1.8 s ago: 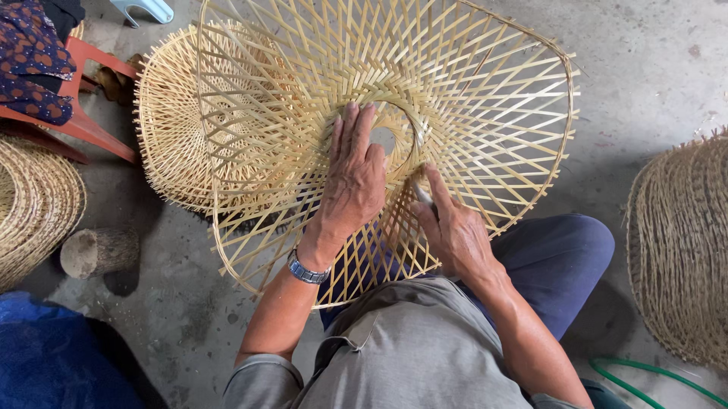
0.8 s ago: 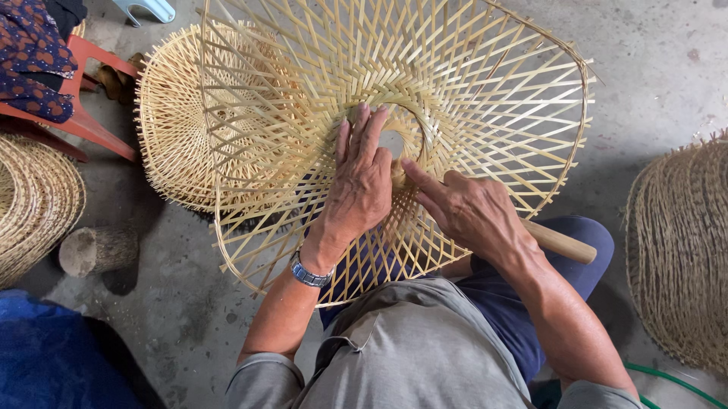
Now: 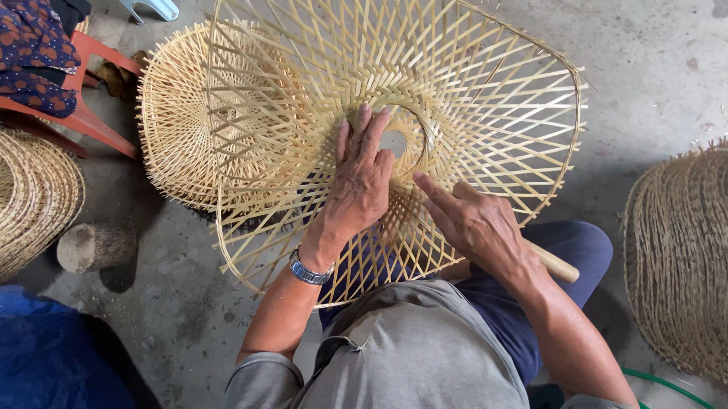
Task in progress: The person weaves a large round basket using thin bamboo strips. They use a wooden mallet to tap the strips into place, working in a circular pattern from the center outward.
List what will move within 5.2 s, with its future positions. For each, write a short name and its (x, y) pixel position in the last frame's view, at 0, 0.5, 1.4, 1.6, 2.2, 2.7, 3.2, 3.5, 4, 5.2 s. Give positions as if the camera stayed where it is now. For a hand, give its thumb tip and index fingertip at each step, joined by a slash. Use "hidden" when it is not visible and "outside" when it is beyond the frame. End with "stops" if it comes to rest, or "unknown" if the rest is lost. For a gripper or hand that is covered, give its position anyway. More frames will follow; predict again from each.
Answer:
knife with long wooden handle: (498, 231) (491, 225) (502, 225) (509, 211) (495, 205) (533, 238) (487, 229) (504, 245) (511, 229) (550, 219)
left hand: (385, 164)/(383, 160) (386, 164)/(386, 161) (385, 165)/(383, 162) (387, 167)/(388, 159) (385, 165)/(387, 163) (419, 190)/(386, 157) (421, 185)/(388, 157) (422, 183)/(387, 155) (423, 184)/(390, 158) (423, 189)/(390, 157)
right hand: (426, 209)/(417, 173) (416, 206)/(409, 163) (429, 206)/(419, 171) (426, 200)/(411, 162) (423, 197)/(406, 163) (519, 202)/(532, 168) (464, 212)/(480, 169) (467, 209)/(472, 178) (462, 194)/(480, 154) (508, 178)/(513, 145)

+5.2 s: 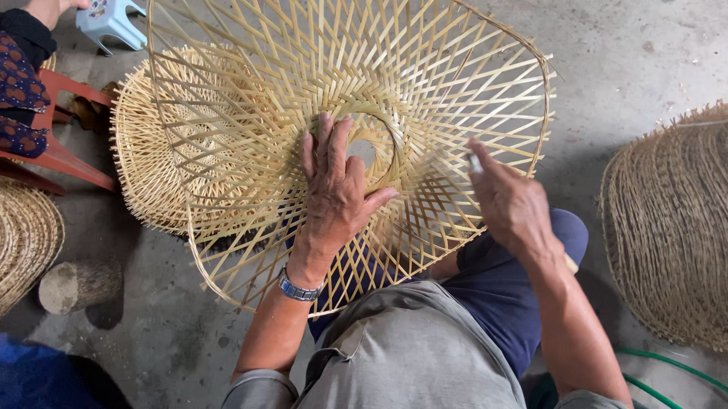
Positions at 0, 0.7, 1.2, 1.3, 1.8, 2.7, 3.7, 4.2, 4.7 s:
large open-weave bamboo basket: (362, 142) (362, 146) (365, 146) (365, 148) (352, 144) (346, 146) (350, 127) (344, 128) (333, 152)
knife with long wooden handle: (519, 211) (445, 206) (446, 214) (447, 215) (449, 224) (507, 214) hidden hidden (510, 205)
left hand: (395, 193)/(359, 165) (398, 195)/(363, 169) (400, 196)/(364, 170) (400, 198)/(364, 171) (383, 183)/(352, 166) (387, 190)/(345, 166) (383, 177)/(348, 148) (376, 182)/(339, 146) (368, 200)/(330, 174)
right hand: (475, 175)/(476, 142) (425, 183)/(432, 148) (439, 188)/(441, 153) (439, 195)/(442, 157) (425, 215)/(429, 176) (491, 197)/(510, 164) (492, 169)/(504, 140) (518, 192)/(532, 169) (489, 173)/(500, 188)

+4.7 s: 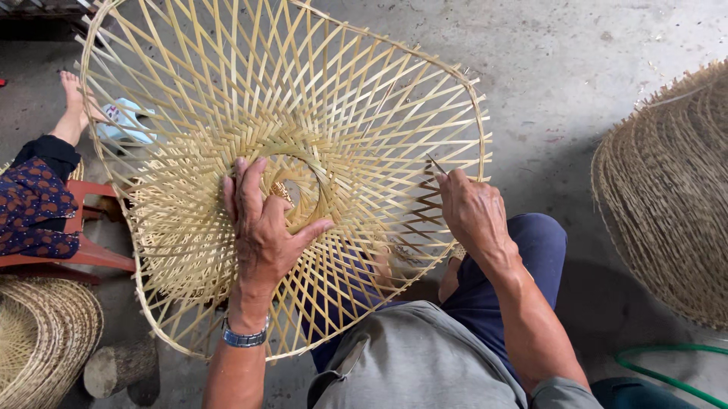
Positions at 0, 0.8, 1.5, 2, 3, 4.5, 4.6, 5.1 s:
large open-weave bamboo basket: (287, 185) (286, 197) (286, 198) (285, 199) (303, 203) (304, 190) (299, 189) (301, 172)
knife with long wooden handle: (466, 204) (469, 206) (440, 209) (429, 231) (413, 207) (413, 231) (431, 221) (416, 220)
left hand: (328, 223)/(287, 206) (330, 230)/(289, 216) (330, 228)/(289, 216) (331, 228)/(289, 218) (350, 233)/(307, 224) (344, 229)/(301, 206) (336, 226)/(292, 203) (347, 205)/(303, 185)
right hand: (440, 178)/(454, 191) (443, 185)/(442, 177) (421, 187)/(427, 191) (409, 191)/(414, 194) (393, 194)/(403, 148) (365, 222)/(357, 190) (405, 194)/(401, 166) (457, 199)/(464, 172)

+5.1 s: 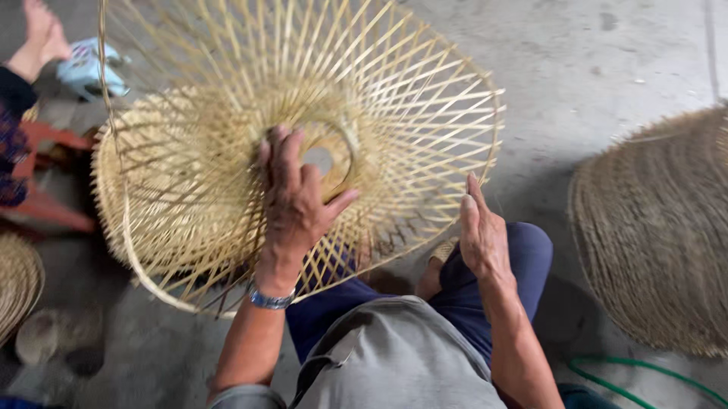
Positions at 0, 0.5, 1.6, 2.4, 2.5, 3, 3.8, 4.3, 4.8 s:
large open-weave bamboo basket: (315, 153) (311, 156) (312, 165) (292, 164) stops
knife with long wooden handle: (423, 216) (408, 213) (400, 212) (401, 215) (398, 215) (434, 226) (422, 251) (409, 242) (406, 228)
left hand: (356, 193)/(316, 166) (355, 189)/(313, 170) (356, 192)/(317, 181) (339, 191)/(296, 183) stops
right hand: (464, 201)/(471, 176) (390, 195)/(410, 151) (384, 182)/(388, 153) (383, 198)/(398, 159) (378, 195)/(396, 154) (390, 197)/(384, 163) (402, 199)/(406, 186) (396, 188)/(393, 203) (389, 199)/(405, 169)

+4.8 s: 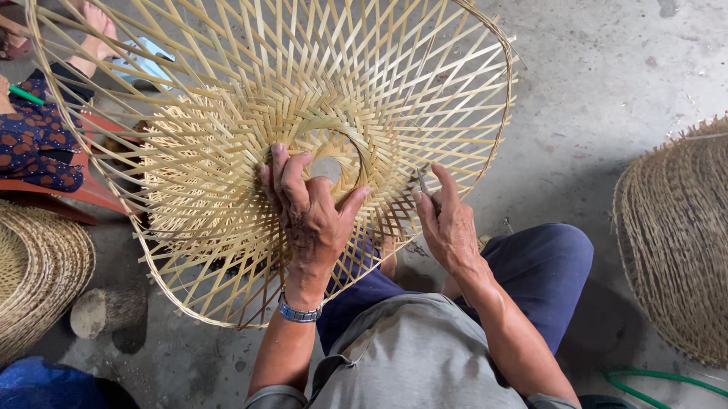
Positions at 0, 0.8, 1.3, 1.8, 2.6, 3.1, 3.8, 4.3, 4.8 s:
large open-weave bamboo basket: (325, 159) (322, 163) (319, 163) (320, 154) (379, 162) (377, 163) (376, 172) stops
knife with long wooden handle: (437, 227) (453, 238) (441, 230) (472, 284) (496, 197) (496, 200) (489, 200) (506, 211) (460, 207)
left hand: (368, 190)/(326, 182) (367, 192)/(325, 185) (364, 192)/(322, 188) (361, 187)/(322, 172) (379, 154)/(361, 162) (368, 155)/(359, 163) (370, 160)/(363, 168) stops
right hand: (419, 198)/(437, 167) (439, 189)/(448, 161) (422, 192)/(424, 196) (465, 240)/(452, 233) (448, 191)/(445, 183) (445, 200)/(442, 200) (442, 201)/(446, 196) (456, 218)/(450, 213) (415, 203)/(412, 200)

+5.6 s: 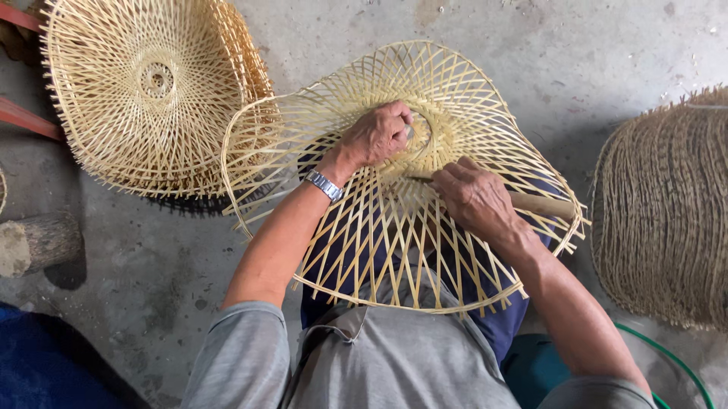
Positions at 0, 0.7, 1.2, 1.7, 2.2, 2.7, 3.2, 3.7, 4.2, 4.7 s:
large open-weave bamboo basket: (406, 143) (407, 141) (405, 139) (403, 141) (407, 135) (375, 40) (361, 47) (359, 49) stops
knife with long wooden handle: (495, 195) (510, 190) (507, 179) (511, 188) (512, 201) (508, 227) (471, 186) (432, 220) (420, 224) (419, 223)
left hand: (404, 126)/(391, 136) (402, 127)/(393, 136) (403, 129)/(392, 137) (400, 128)/(389, 138) (432, 135)/(397, 137) (420, 73)/(380, 58) (415, 74)/(371, 68) (415, 83)/(372, 76) (419, 83)/(373, 73) (415, 83)/(375, 83)
right hand: (441, 177)/(442, 175) (464, 159)/(468, 168) (460, 154)/(466, 159) (464, 170)/(467, 172) (467, 189)/(460, 183) (501, 185)/(503, 181) (459, 151)/(466, 154) (410, 183)/(434, 140) (391, 177)/(419, 126) (398, 178)/(403, 132)

